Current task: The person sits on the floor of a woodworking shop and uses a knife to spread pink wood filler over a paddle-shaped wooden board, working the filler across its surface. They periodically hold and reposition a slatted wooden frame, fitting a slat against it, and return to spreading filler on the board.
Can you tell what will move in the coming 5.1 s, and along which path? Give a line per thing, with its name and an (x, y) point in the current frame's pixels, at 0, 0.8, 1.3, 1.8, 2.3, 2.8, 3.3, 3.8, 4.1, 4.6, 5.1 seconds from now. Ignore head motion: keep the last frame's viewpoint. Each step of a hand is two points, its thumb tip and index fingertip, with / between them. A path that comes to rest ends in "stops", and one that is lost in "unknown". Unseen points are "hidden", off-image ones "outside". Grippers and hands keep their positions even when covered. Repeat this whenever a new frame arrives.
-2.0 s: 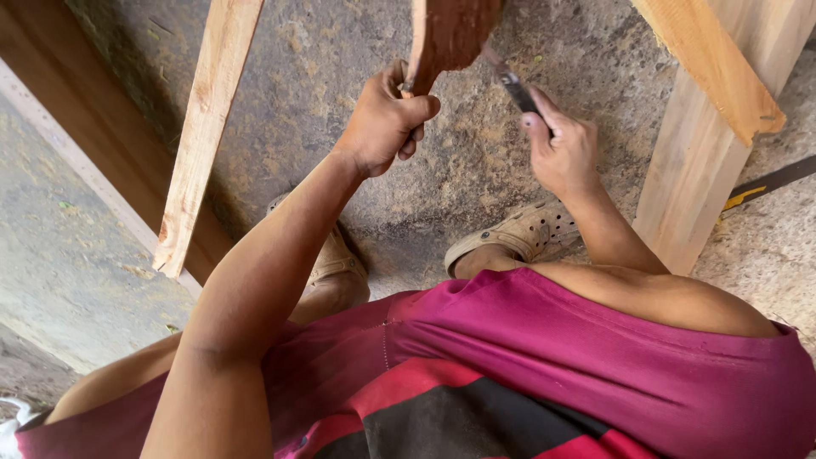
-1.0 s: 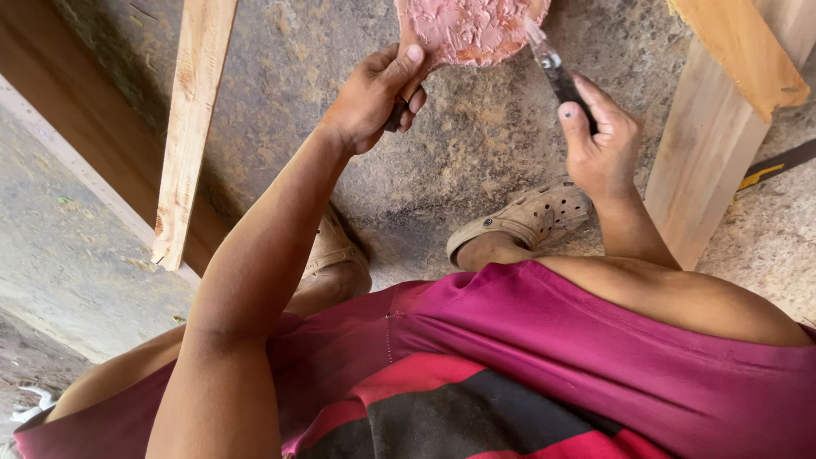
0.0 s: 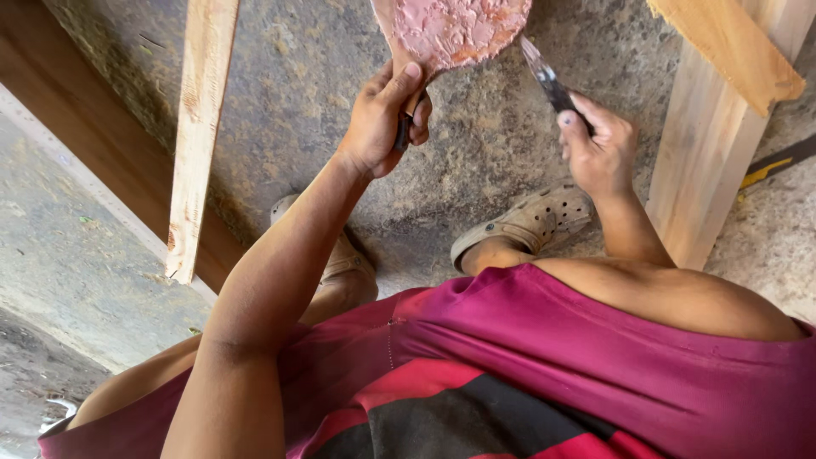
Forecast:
wooden paddle with pink filler: (454, 22) (454, 18) (447, 18) (421, 9) (420, 8) (425, 7) (392, 11) (443, 12) (425, 6) (434, 9) (427, 15)
black-handled knife: (548, 80) (527, 56) (527, 69) (556, 55) (514, 66) (503, 38) (557, 63) (536, 47) (536, 67) (513, 56) (524, 83)
small dark brown block: (403, 130) (410, 133) (407, 129) (392, 112) (392, 118) (389, 119) (369, 101) (390, 122) (375, 112) (375, 125) (366, 121)
left hand: (413, 62)/(421, 70) (413, 63)/(424, 74) (410, 59)/(415, 75) (389, 39)/(399, 48) (390, 47)/(399, 58) (390, 44)/(394, 74) (363, 21)/(373, 47) (396, 47)/(400, 73) (380, 40)/(390, 55) (384, 49)/(388, 69) (376, 49)/(376, 70)
right hand: (564, 113)/(561, 90) (535, 100)/(536, 70) (534, 116)/(539, 82) (558, 102)/(563, 84) (527, 114)/(527, 91) (523, 88)/(521, 64) (552, 113)/(560, 76) (547, 97)/(548, 58) (553, 108)/(548, 83) (533, 104)/(526, 74) (549, 114)/(543, 93)

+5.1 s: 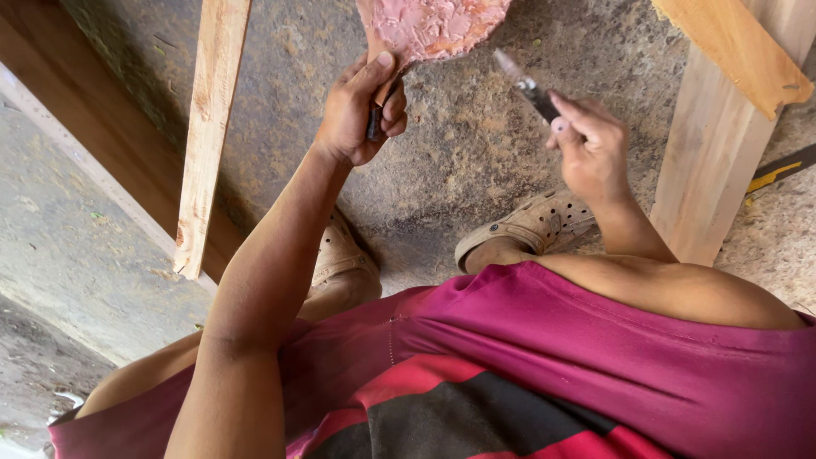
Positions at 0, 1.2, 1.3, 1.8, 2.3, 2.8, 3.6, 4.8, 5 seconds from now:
wooden paddle with pink filler: (433, 20) (430, 36) (429, 35) (428, 43) (431, 40) (435, 45) (445, 46) (450, 44) (453, 43)
black-handled knife: (528, 87) (511, 127) (527, 108) (511, 91) (503, 95) (511, 90) (486, 107) (483, 91) (519, 66)
small dark brown block: (374, 122) (374, 131) (376, 131) (376, 135) (380, 133) (390, 134) hidden hidden hidden
left hand: (384, 53)/(384, 73) (386, 68)/(397, 64) (387, 70)/(396, 60) (388, 73)/(398, 63) (393, 69)/(403, 64) (403, 68)/(410, 67) (415, 70)/(423, 74) (426, 77)/(433, 76) (423, 78)/(432, 76)
right hand: (552, 118)/(546, 97) (536, 143)/(531, 132) (544, 137)/(538, 125) (535, 123)/(530, 100) (539, 120)/(533, 101) (535, 123)/(531, 102) (518, 133)/(510, 108) (515, 120)/(510, 100) (548, 95)/(537, 72)

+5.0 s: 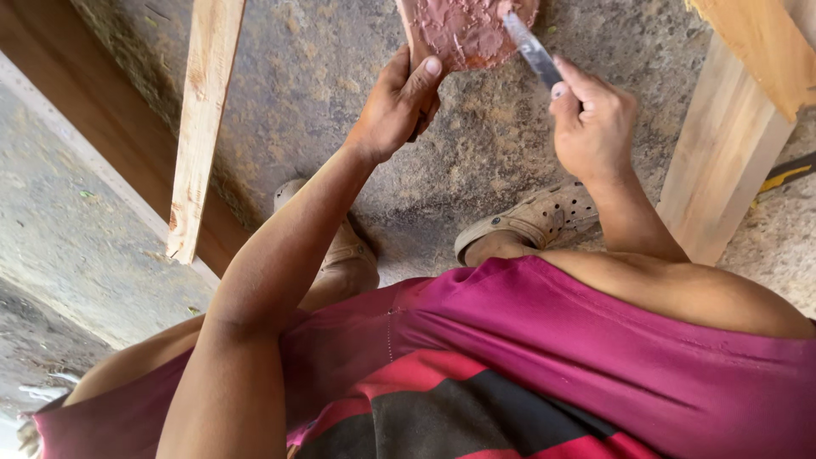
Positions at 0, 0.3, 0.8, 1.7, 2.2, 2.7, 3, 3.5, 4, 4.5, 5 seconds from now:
wooden paddle with pink filler: (467, 23) (469, 17) (468, 22) (476, 17) (476, 25) (476, 17) (475, 10) (479, 24) (478, 19) (479, 28) (537, 4)
black-handled knife: (533, 51) (530, 60) (532, 55) (541, 45) (528, 53) (545, 40) (501, 57) (533, 47) (518, 44) (526, 52) (596, 28)
left hand: (434, 59)/(442, 59) (436, 59)/(437, 70) (435, 61)/(441, 66) (441, 59)/(444, 65) (434, 58)/(445, 65) (432, 52)/(444, 59) (437, 58)/(444, 68) (435, 62)/(445, 67) (432, 65)/(441, 64) (438, 64)/(443, 70) (498, 106)/(494, 51)
right hand: (562, 83)/(552, 57) (564, 94)/(553, 74) (548, 95)/(545, 68) (573, 77)/(565, 57) (548, 90)/(541, 77) (561, 77)/(553, 68) (532, 90)/(525, 76) (568, 91)/(558, 69) (560, 81)/(553, 62) (565, 81)/(554, 64) (630, 64)/(614, 63)

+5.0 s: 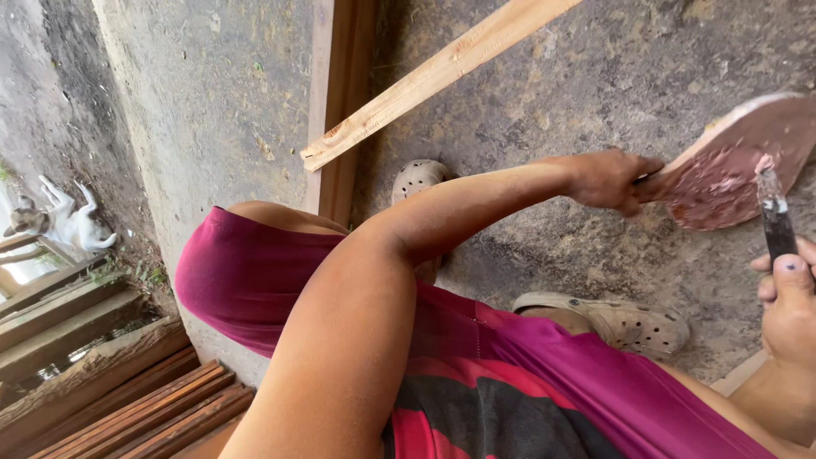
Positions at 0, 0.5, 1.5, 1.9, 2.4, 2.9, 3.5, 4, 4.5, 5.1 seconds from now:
wooden paddle with pink filler: (739, 166) (690, 172) (673, 165) stops
black-handled knife: (774, 214) outside (473, 48) (425, 41) (396, 39) (410, 33) (393, 49) (392, 53) (399, 53) (404, 56)
left hand: (652, 222)/(672, 177) (607, 204)/(597, 174) (353, 114)/(332, 107) stops
right hand: (787, 260)/(770, 250) outside/(800, 240) (489, 77)/(485, 75) (432, 72)/(432, 49) (397, 67)/(397, 36) (409, 81)/(415, 46) (390, 93)/(391, 56) (384, 98)/(395, 65) (391, 95)/(402, 62) (406, 103)/(411, 66)

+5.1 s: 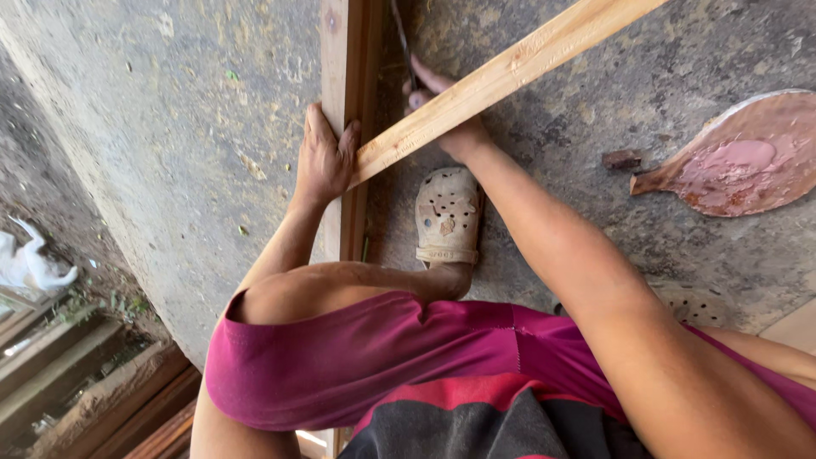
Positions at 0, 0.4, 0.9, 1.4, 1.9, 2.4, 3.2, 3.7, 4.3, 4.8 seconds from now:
black-handled knife: (404, 43) (379, 59) (383, 50) (396, 57) (391, 62) (379, 58) (380, 60) (379, 49) (387, 41) (378, 67)
right hand: (412, 98)/(413, 55) (380, 113)/(377, 65) (386, 105)/(386, 64) (390, 97)/(404, 49) (389, 114)/(402, 58) (379, 96)/(381, 58) (389, 105)/(387, 68) (384, 88)/(381, 48) (400, 93)/(396, 55) (386, 110)/(377, 80)

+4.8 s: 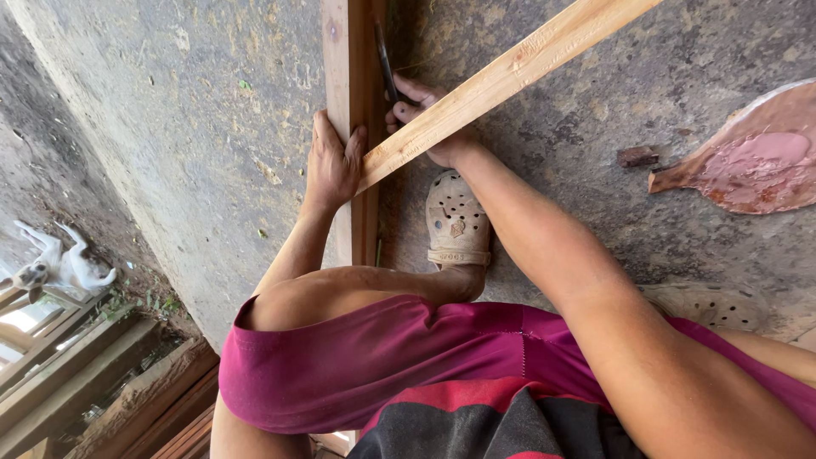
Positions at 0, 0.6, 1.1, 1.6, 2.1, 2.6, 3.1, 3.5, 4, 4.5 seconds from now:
black-handled knife: (386, 69) (410, 60) (384, 75) (392, 69) (400, 34) (396, 35) (392, 35) (392, 36) (392, 57) (415, 35)
right hand: (395, 111)/(386, 81) (418, 98)/(412, 70) (392, 116)/(386, 87) (401, 106)/(393, 80) (410, 64)/(398, 40) (405, 67)/(394, 38) (402, 71)/(388, 51) (406, 64)/(393, 45) (401, 85)/(390, 71) (429, 66)/(417, 53)

